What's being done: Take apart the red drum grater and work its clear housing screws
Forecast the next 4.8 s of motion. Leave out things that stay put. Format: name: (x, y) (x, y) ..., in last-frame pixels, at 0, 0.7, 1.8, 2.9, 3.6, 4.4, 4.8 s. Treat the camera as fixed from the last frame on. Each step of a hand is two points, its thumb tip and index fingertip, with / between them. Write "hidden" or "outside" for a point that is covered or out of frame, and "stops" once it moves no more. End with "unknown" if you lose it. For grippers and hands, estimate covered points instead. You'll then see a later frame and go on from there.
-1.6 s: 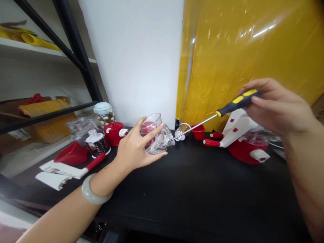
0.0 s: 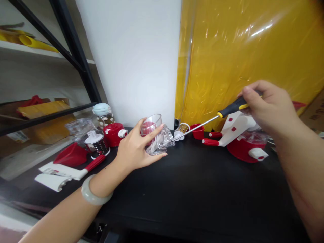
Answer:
clear plastic grater housing: (157, 135) (168, 145) (159, 127) stops
black and yellow screwdriver: (218, 116) (212, 141) (222, 112) hidden (221, 116) (220, 116) (218, 114)
left hand: (164, 152)/(159, 127) (164, 152)/(184, 152) (164, 141)/(165, 120) (165, 144)/(163, 119) stops
right hand: (237, 88)/(240, 98) (216, 114)/(223, 118) (254, 91)/(249, 96) unknown

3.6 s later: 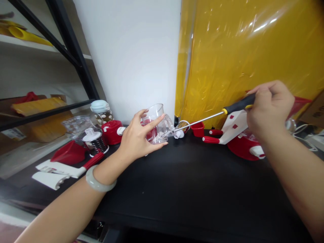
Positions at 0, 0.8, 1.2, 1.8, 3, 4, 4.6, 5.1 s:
clear plastic grater housing: (157, 126) (157, 126) (157, 126) (156, 125) (155, 124) (155, 124) (159, 127) (171, 141)
black and yellow screwdriver: (222, 113) (221, 113) (219, 111) (216, 112) (217, 113) (216, 111) (224, 113) (227, 122)
left hand: (164, 143)/(162, 117) (164, 142)/(163, 117) (164, 142)/(162, 117) (162, 141)/(161, 116) (163, 141)/(161, 116) (162, 141)/(161, 116) (159, 139)/(170, 125) (172, 149)/(184, 162)
right hand: (259, 90)/(248, 95) (258, 90)/(248, 95) (245, 88)/(250, 89) (245, 90)/(239, 92) (236, 90)/(239, 97) (237, 104)/(246, 90) (245, 104)/(254, 86) (245, 107)/(247, 91)

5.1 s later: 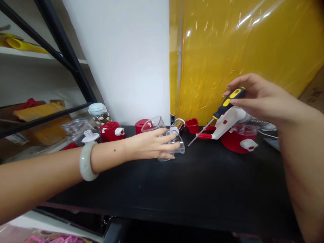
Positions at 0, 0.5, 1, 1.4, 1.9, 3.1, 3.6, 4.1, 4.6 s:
clear plastic grater housing: (165, 138) (166, 132) (156, 124) (156, 127) (152, 128) (155, 132) (147, 134) (148, 136) (150, 138)
black and yellow screwdriver: (215, 118) (213, 124) (214, 124) (205, 146) (188, 156) (185, 164) (181, 162) (203, 138) (201, 140)
left hand: (165, 146)/(176, 157) (159, 138)/(176, 150) (154, 134)/(162, 119) (155, 137)/(162, 123) (156, 142)/(143, 123) (157, 148)/(162, 125) (148, 153)/(153, 124) (149, 155)/(154, 127) (151, 156)/(157, 129)
right hand: (229, 104)/(231, 89) (224, 106)/(222, 94) (218, 100)/(219, 96) (198, 113)/(198, 112) (186, 132)/(186, 130) (180, 145)/(178, 144) (188, 155)/(184, 158) (214, 137)/(210, 133) (212, 138)/(208, 135)

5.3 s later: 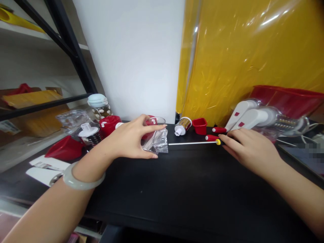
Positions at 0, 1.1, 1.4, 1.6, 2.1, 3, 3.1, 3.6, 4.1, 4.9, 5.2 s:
clear plastic grater housing: (155, 136) (155, 134) (158, 133) (162, 133) (163, 131) (160, 127) (160, 127) (156, 126) stops
black and yellow screwdriver: (211, 142) (209, 143) (209, 145) (208, 146) (207, 146) (207, 144) (207, 146) (208, 145) stops
left hand: (157, 157)/(164, 127) (154, 153)/(164, 126) (151, 144)/(170, 130) (150, 137)/(173, 136) (152, 134)/(175, 134) (152, 136)/(170, 125) (152, 136)/(169, 124) (152, 137)/(167, 122) (151, 138)/(164, 121) stops
right hand: (224, 142)/(221, 138) (224, 143)/(217, 139) (223, 144)/(216, 140) (222, 144)/(214, 140) (216, 149)/(212, 142) (217, 149)/(215, 141) (217, 149)/(216, 143) (218, 149)/(222, 144) (217, 148)/(216, 141) (217, 148)/(218, 141) (217, 147)/(218, 141)

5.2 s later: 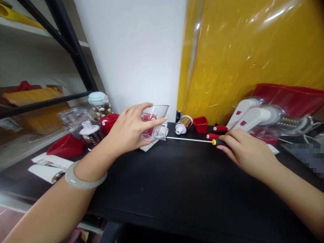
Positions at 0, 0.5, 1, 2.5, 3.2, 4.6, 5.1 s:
clear plastic grater housing: (155, 124) (155, 123) (155, 123) (164, 122) (143, 134) (179, 116) (169, 118)
black and yellow screwdriver: (207, 142) (208, 142) (208, 142) (211, 145) (222, 139) (217, 108) (197, 113)
left hand: (153, 137)/(165, 119) (152, 137)/(165, 119) (153, 137)/(165, 118) (162, 136)/(169, 112) (142, 145)/(153, 116) (186, 146)/(160, 108) (181, 140)/(161, 106)
right hand: (218, 146)/(219, 139) (218, 146)/(221, 140) (220, 147)/(222, 141) (220, 148)/(223, 147) (234, 140)/(230, 134) (187, 124)/(200, 128) (174, 133)/(189, 132)

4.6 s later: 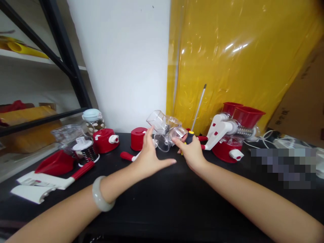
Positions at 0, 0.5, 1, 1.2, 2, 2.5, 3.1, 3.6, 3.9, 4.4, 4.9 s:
clear plastic grater housing: (166, 130) (158, 133) (144, 131) (140, 131) (138, 130) (137, 130) (139, 131) (137, 130) (137, 130) (141, 132) (155, 154)
black and yellow screwdriver: (193, 124) (180, 128) (189, 143) (189, 147) (186, 148) (184, 150) (184, 149) (183, 147) (184, 147) (192, 142) (207, 159)
left hand: (173, 156)/(150, 124) (169, 151)/(151, 122) (153, 145)/(141, 120) (151, 143)/(136, 120) (153, 144)/(134, 118) (153, 143)/(133, 119) (152, 142)/(134, 120) (151, 141)/(133, 119) (151, 141)/(133, 119) (152, 148)/(133, 118) (157, 165)/(130, 142)
right hand: (172, 138)/(183, 140) (162, 145)/(175, 144) (191, 148)/(197, 150) (191, 151)/(198, 151) (188, 153)/(194, 154) (185, 157)/(191, 158) (191, 155)/(192, 157) (190, 153)/(191, 149) (192, 153)/(193, 151) (200, 147)/(200, 142) (216, 162)/(215, 159)

